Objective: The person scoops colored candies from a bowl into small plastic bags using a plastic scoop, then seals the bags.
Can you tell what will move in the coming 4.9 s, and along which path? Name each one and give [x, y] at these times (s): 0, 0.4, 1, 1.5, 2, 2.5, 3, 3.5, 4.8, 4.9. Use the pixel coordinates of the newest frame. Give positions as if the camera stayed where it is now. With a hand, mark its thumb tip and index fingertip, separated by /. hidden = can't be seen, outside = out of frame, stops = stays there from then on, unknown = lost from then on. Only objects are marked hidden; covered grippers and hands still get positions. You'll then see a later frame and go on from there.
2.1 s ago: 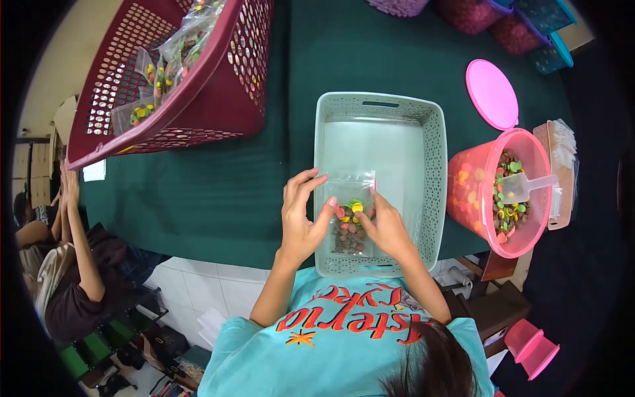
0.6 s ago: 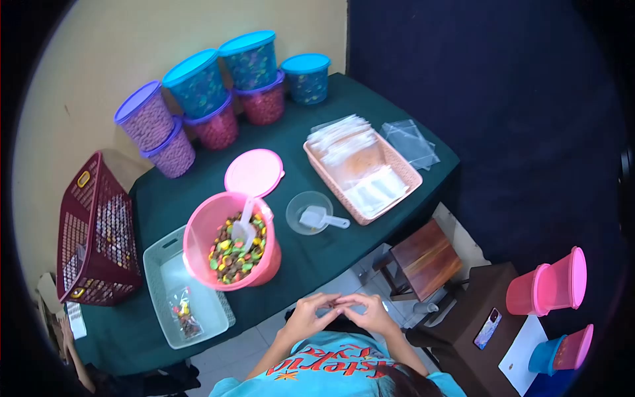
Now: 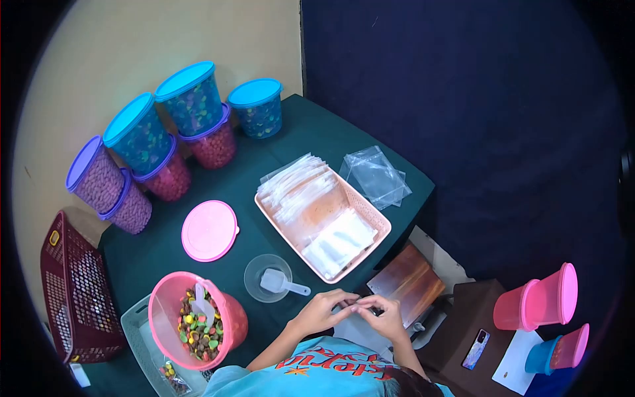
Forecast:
clear plastic zip bag: hidden hidden hidden [320, 241] [297, 351] outside outside outside [141, 363] [146, 372]
left hand: [352, 308]/[356, 297] [345, 282]/[342, 270] [347, 279]/[333, 270] [339, 301]/[323, 295] [299, 373]/[291, 366] outside outside outside [132, 389]/[118, 368] [118, 374]/[118, 354]
right hand: [358, 309]/[359, 303] [367, 263]/[372, 259] [342, 266]/[319, 232] [335, 255]/[307, 228] [321, 348]/[276, 344] outside outside outside [157, 379]/[151, 367] [162, 385]/[155, 374]

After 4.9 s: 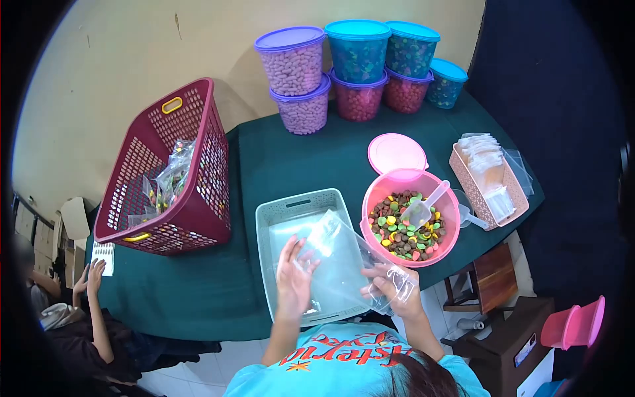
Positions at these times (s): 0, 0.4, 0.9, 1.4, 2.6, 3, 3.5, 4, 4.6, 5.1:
clear plastic zip bag: [352, 263] [398, 271] [420, 260] [423, 254] [382, 268] [382, 274] [382, 268] [381, 261] stops
translucent plastic scoop: [422, 208] [422, 208] [422, 208] [422, 208] [419, 210] [401, 193] [400, 209] [400, 224] [396, 230] [401, 230]
left hand: [292, 263]/[290, 237] [350, 275]/[350, 266] [375, 273]/[373, 274] [415, 286]/[399, 238] [401, 298]/[375, 241] [404, 298]/[371, 247] [404, 293]/[373, 244] [397, 289]/[376, 236] [398, 289]/[377, 236] [401, 285]/[376, 239]
right hand: [378, 280]/[372, 265] [417, 277]/[411, 266] [442, 246]/[433, 246] [433, 245]/[418, 234] [430, 224]/[419, 199] [418, 190]/[401, 182] [417, 212]/[398, 196] [416, 230]/[399, 209] [411, 230]/[397, 218] [423, 234]/[400, 220]

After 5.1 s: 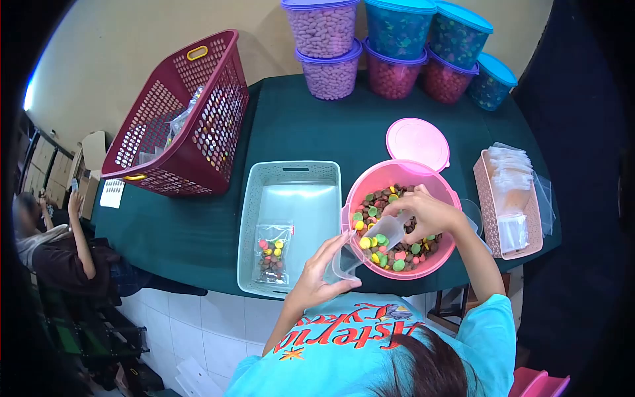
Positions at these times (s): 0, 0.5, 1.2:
clear plastic zip bag: [344, 259] [353, 254] [367, 253]
translucent plastic scoop: [389, 229] [401, 216] [387, 235]
left hand: [360, 293]/[348, 234] [368, 283]/[344, 228] [381, 282]/[364, 216]
right hand: [410, 242]/[389, 219] [426, 232]/[407, 196] [423, 256]/[415, 227]

